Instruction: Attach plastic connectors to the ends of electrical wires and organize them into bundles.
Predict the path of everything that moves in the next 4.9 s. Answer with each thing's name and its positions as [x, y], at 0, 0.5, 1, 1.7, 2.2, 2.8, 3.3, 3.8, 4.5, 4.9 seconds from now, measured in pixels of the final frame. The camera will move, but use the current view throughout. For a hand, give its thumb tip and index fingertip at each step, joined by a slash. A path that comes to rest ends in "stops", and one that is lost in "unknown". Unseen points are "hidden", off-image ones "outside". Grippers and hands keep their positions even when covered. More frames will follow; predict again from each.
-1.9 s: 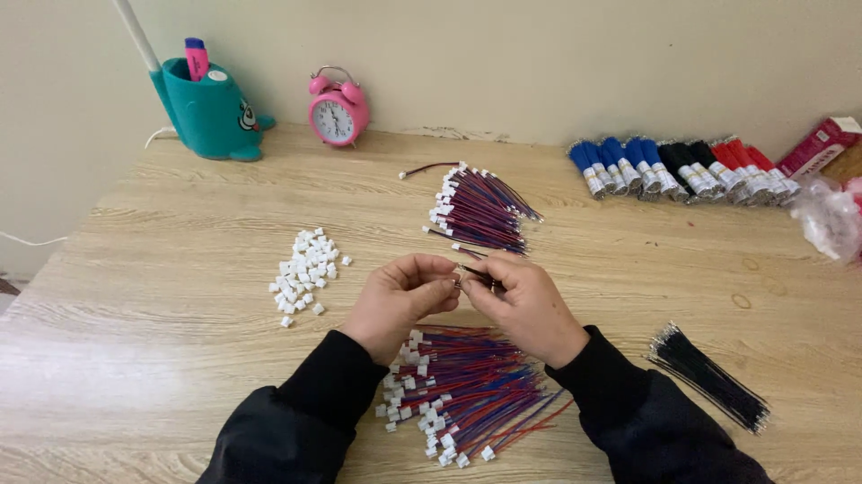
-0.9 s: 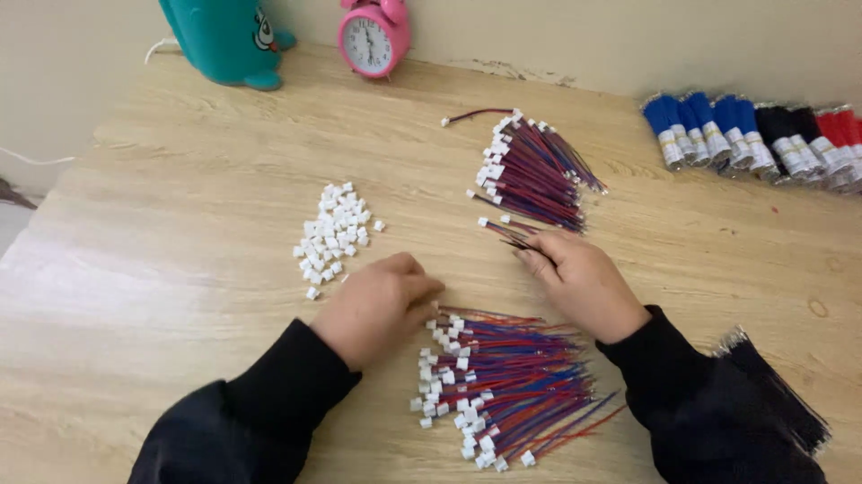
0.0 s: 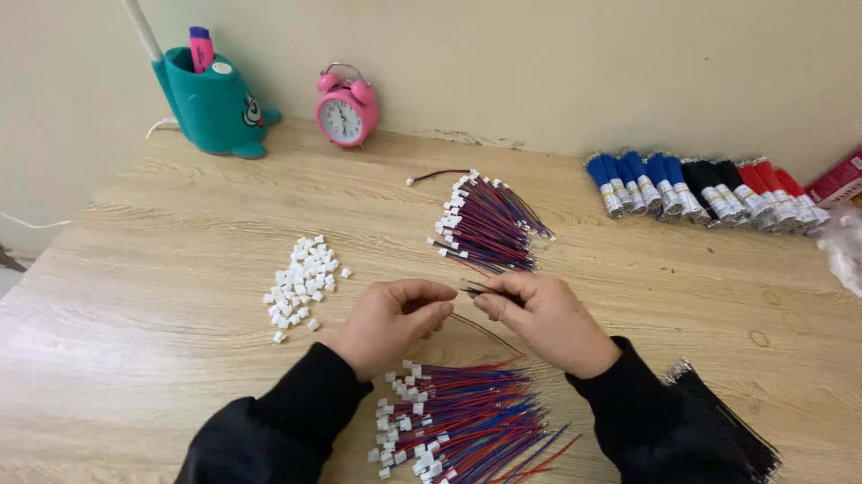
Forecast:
white connector with colored wires: [477, 328] [466, 311] [457, 297] [460, 298] [463, 299] [463, 300] [467, 281] stops
white connector with colored wires: hidden hidden hidden hidden hidden hidden hidden [448, 361] [463, 303] [460, 300]
small bunch of black wires: [490, 292] [493, 290] [491, 290] [489, 291] [489, 291] [482, 295] [470, 296] [468, 308] [483, 301] [492, 293]
left hand: [451, 311]/[454, 298] [454, 306]/[455, 296] [441, 292]/[449, 284] [442, 296]/[451, 289] [442, 297]/[451, 291] [452, 299]/[458, 292] [427, 302]/[437, 277] [412, 363]/[420, 355] [447, 306]/[449, 301] [439, 307]/[448, 296]
right hand: [480, 298]/[473, 296] [475, 298]/[467, 293] [473, 298]/[466, 295] [476, 297]/[470, 299] [473, 297]/[475, 305] [473, 296]/[469, 303] [466, 304]/[464, 306] [461, 313]/[453, 317] [464, 306]/[459, 303] [472, 297]/[470, 295]

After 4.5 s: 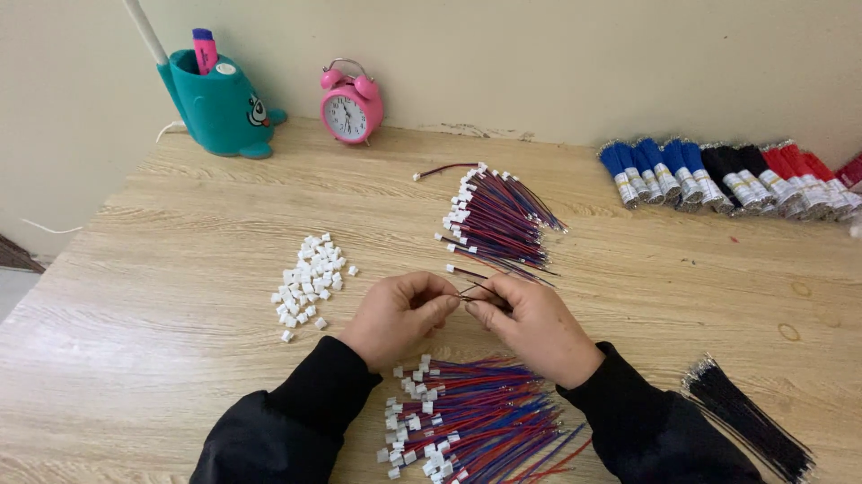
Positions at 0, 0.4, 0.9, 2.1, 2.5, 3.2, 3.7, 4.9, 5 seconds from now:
white connector with colored wires: [463, 298] [462, 296] [463, 298] [467, 304] [478, 287] [474, 262] stops
white connector with colored wires: hidden hidden hidden hidden hidden [464, 355] [477, 318] [462, 299] [461, 299]
small bunch of black wires: [490, 296] [500, 288] [497, 290] [490, 294] [498, 264] [476, 296] [473, 293] [487, 294] [488, 295]
left hand: [455, 302]/[457, 296] [446, 302]/[456, 292] [448, 299]/[455, 290] [460, 306]/[466, 296] [447, 287]/[456, 272] [434, 355]/[437, 346] [454, 307]/[455, 296] [448, 299]/[456, 291] [448, 300]/[456, 292]
right hand: [471, 302]/[466, 298] [479, 292]/[477, 290] [478, 297]/[479, 296] [475, 303]/[475, 304] [492, 268]/[485, 264] [480, 293]/[478, 300] [486, 290]/[479, 296] [471, 301]/[470, 300] [471, 303]/[470, 301]

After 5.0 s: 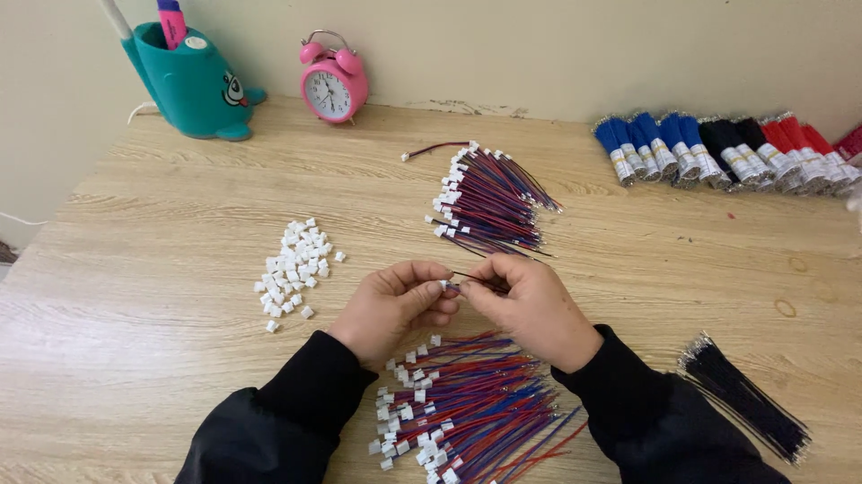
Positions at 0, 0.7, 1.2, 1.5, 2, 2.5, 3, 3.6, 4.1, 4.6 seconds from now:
white connector with colored wires: [453, 285] [454, 290] [464, 264] [456, 263] stops
white connector with colored wires: hidden hidden hidden hidden [469, 335] [450, 278] [455, 278] [453, 282] [456, 281] [451, 264]
small bunch of black wires: [481, 280] [480, 287] [482, 250] [470, 253] [466, 272] [456, 274] [462, 275] [458, 280] [461, 278] hidden
left hand: [439, 286]/[448, 278] [444, 289]/[451, 279] [438, 268]/[445, 253] [440, 333]/[447, 308] [448, 331]/[450, 321] [441, 284]/[438, 267] [440, 284]/[441, 268] [440, 284]/[442, 263] [448, 285]/[449, 265] [430, 263]/[429, 246]
right hand: [463, 288]/[462, 286] [464, 289]/[463, 291] [492, 252]/[479, 251] [478, 264]/[462, 266] [468, 277]/[467, 273] [466, 278]/[454, 274] [473, 276]/[465, 273] [467, 281]/[464, 285] [463, 277]/[464, 285] [482, 279]/[474, 265]

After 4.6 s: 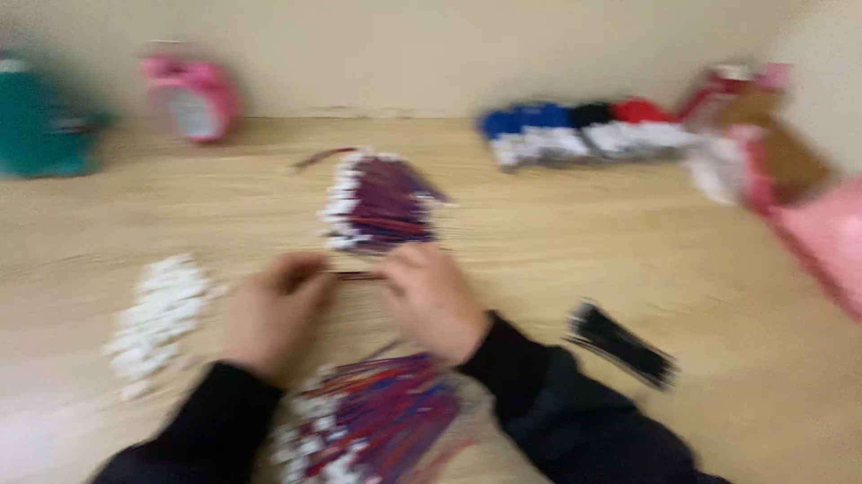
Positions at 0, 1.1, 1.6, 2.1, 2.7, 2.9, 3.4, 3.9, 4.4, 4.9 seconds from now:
white connector with colored wires: [353, 276] [376, 279] [376, 279] [376, 279] [376, 279] [376, 279] [376, 279] [376, 279] hidden hidden
white connector with colored wires: hidden hidden hidden hidden hidden hidden hidden [376, 372] [412, 337] [397, 312]
small bunch of black wires: hidden [621, 334] [625, 315] [625, 308] [663, 286] [566, 314] [365, 341] [414, 371] [366, 272] [366, 251]
left hand: [327, 279]/[325, 262] [677, 458]/[639, 350] [676, 461]/[630, 355] [692, 451]/[650, 342] [670, 359]/[617, 274] [588, 273]/[553, 215] [295, 379]/[298, 354] [342, 383]/[343, 382] [373, 340]/[377, 340] [353, 303]/[363, 293]
right hand: [381, 287]/[371, 274] [628, 348]/[631, 344] [633, 331]/[633, 331] [636, 320]/[634, 327] [684, 302]/[661, 311] [590, 324]/[576, 331] [372, 342]/[377, 354] [421, 381]/[430, 388] [363, 282]/[382, 291] [369, 260]/[383, 272]

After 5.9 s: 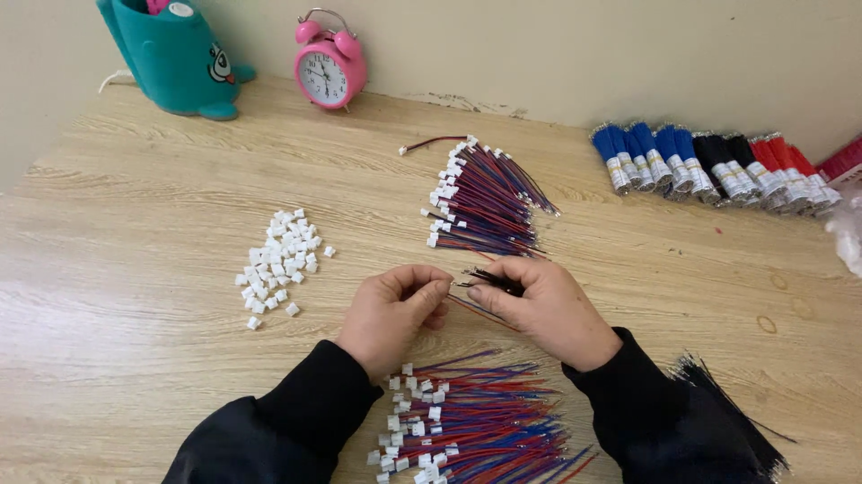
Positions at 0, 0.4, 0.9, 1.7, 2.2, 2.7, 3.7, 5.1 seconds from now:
white connector with colored wires: [475, 309] [480, 320] [468, 290] [475, 290] [474, 290] [457, 264] [473, 271] [473, 271]
white connector with colored wires: hidden hidden hidden hidden hidden hidden [436, 366] [460, 300]
small bunch of black wires: [496, 281] [495, 279] [498, 277] [493, 280] [487, 282] [483, 266] [457, 345] [492, 278]
left hand: [447, 282]/[449, 282] [445, 285]/[448, 288] [438, 281]/[450, 274] [440, 286]/[448, 278] [443, 285]/[453, 277] [432, 259]/[441, 246] [417, 295]/[432, 285] [433, 292]/[443, 282]
right hand: [474, 291]/[472, 286] [475, 292]/[469, 277] [479, 288]/[475, 281] [474, 289]/[474, 286] [469, 290]/[469, 284] [487, 274]/[476, 275] [459, 358]/[465, 348] [474, 291]/[468, 286]

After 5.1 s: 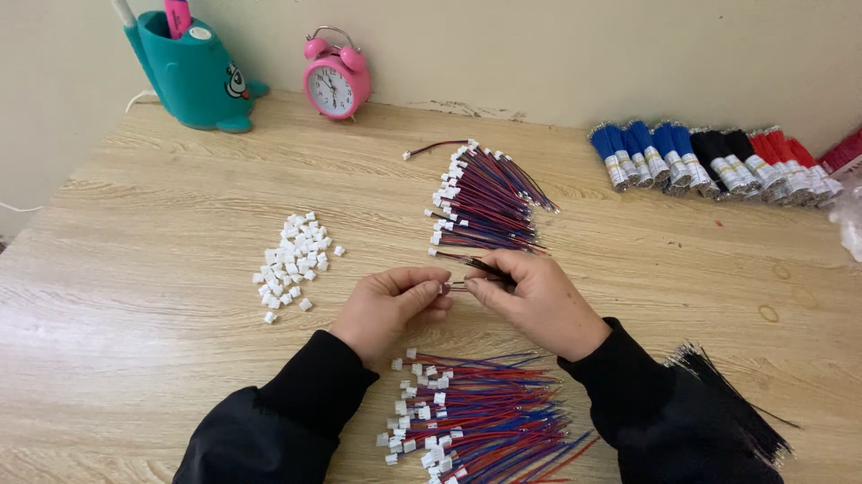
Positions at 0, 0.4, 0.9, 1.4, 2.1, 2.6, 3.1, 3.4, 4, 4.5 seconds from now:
white connector with colored wires: [457, 286] [454, 283] [458, 284] [458, 283] [462, 269] [464, 273] [464, 273] [464, 273] hidden hidden
white connector with colored wires: hidden hidden hidden hidden hidden [438, 357] [466, 316] [463, 303] [457, 288] [457, 287]
small bunch of black wires: [490, 270] [490, 273] [485, 277] [482, 283] [484, 259] [450, 343] [485, 288] [474, 280] [484, 275] [484, 274]
left hand: [437, 286]/[446, 278] [434, 287]/[439, 267] [438, 287]/[442, 266] [441, 289]/[442, 267] [445, 270]/[443, 252] [438, 281]/[445, 258] [441, 290]/[448, 291] [444, 285]/[447, 283] [438, 274]/[445, 278] [439, 272]/[450, 277]
right hand: [473, 283]/[468, 278] [472, 281]/[465, 278] [470, 281]/[468, 276] [465, 285]/[463, 282] [483, 265]/[480, 256] [454, 360]/[467, 349] [472, 308]/[472, 297] [475, 285]/[460, 286] [467, 286]/[466, 285] [469, 285]/[470, 285]

